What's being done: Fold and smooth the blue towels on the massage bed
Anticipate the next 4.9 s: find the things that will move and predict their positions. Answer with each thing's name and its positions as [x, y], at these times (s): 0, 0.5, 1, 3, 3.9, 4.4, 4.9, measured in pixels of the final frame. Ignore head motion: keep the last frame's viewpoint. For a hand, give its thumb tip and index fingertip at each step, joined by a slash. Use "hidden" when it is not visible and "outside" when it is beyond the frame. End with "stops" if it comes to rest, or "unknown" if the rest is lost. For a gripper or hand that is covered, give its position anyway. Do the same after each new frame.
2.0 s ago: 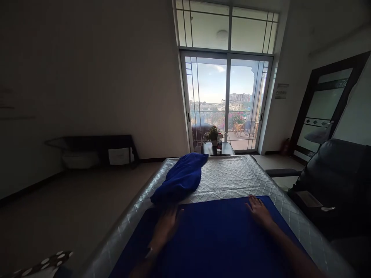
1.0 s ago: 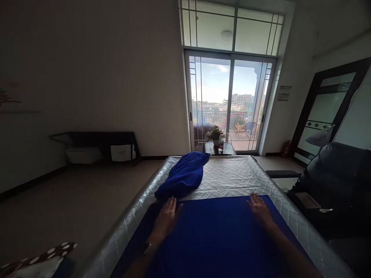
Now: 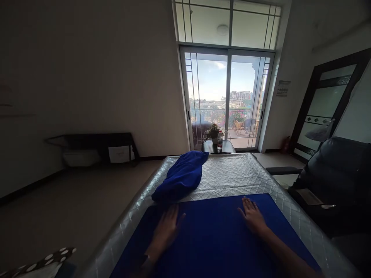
left hand: [183, 217]/[180, 207] [161, 214]/[155, 207] [186, 213]/[182, 202] [191, 207]/[187, 198] [199, 209]/[194, 200] [169, 208]/[166, 200] [178, 208]/[173, 200]
right hand: [239, 210]/[241, 200] [263, 207]/[256, 203] [241, 205]/[240, 196] [240, 204]/[239, 195] [222, 207]/[224, 198] [262, 202]/[257, 197] [240, 203]/[240, 194]

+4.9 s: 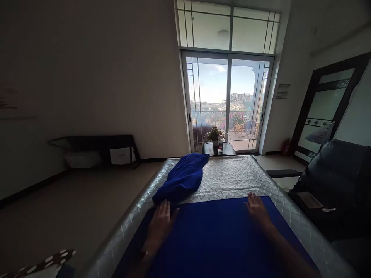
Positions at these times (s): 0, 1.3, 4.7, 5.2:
left hand: [178, 209]/[174, 201] [162, 222]/[155, 215] [138, 268]/[154, 255] [222, 252]/[216, 229]
right hand: [239, 204]/[240, 196] [262, 207]/[260, 201] [273, 229]/[271, 216] [240, 239]/[237, 223]

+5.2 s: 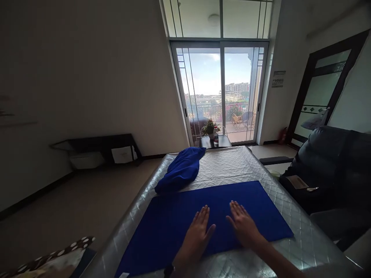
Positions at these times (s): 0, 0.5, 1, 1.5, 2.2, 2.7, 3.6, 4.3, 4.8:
left hand: [214, 226]/[210, 210] [212, 225]/[210, 211] [152, 254]/[163, 240] [137, 262]/[156, 244] [141, 258]/[157, 240] [182, 229]/[178, 216] [213, 217]/[209, 204] unknown
right hand: [230, 216]/[229, 204] [205, 227]/[203, 213] [256, 219]/[258, 207] [266, 217]/[268, 205] [267, 217]/[265, 207] [239, 216]/[239, 204] [207, 218]/[208, 203] [259, 205]/[261, 195] [262, 205]/[263, 195]

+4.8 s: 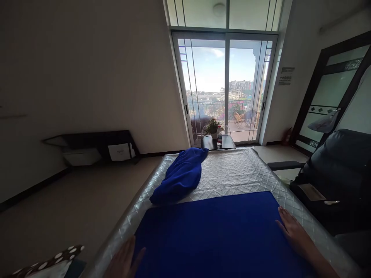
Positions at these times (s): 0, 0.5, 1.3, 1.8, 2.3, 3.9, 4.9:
right hand: [277, 223]/[276, 209] [267, 220]/[262, 208] [210, 213]/[204, 200] [222, 208]/[220, 198] [261, 199]/[263, 191] [211, 213]/[205, 201] unknown

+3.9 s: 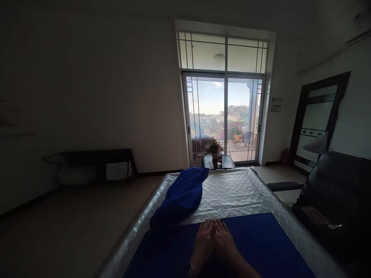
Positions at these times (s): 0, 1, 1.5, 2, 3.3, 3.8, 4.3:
left hand: [214, 230]/[218, 222] [171, 235]/[173, 225] [159, 234]/[158, 225] unknown

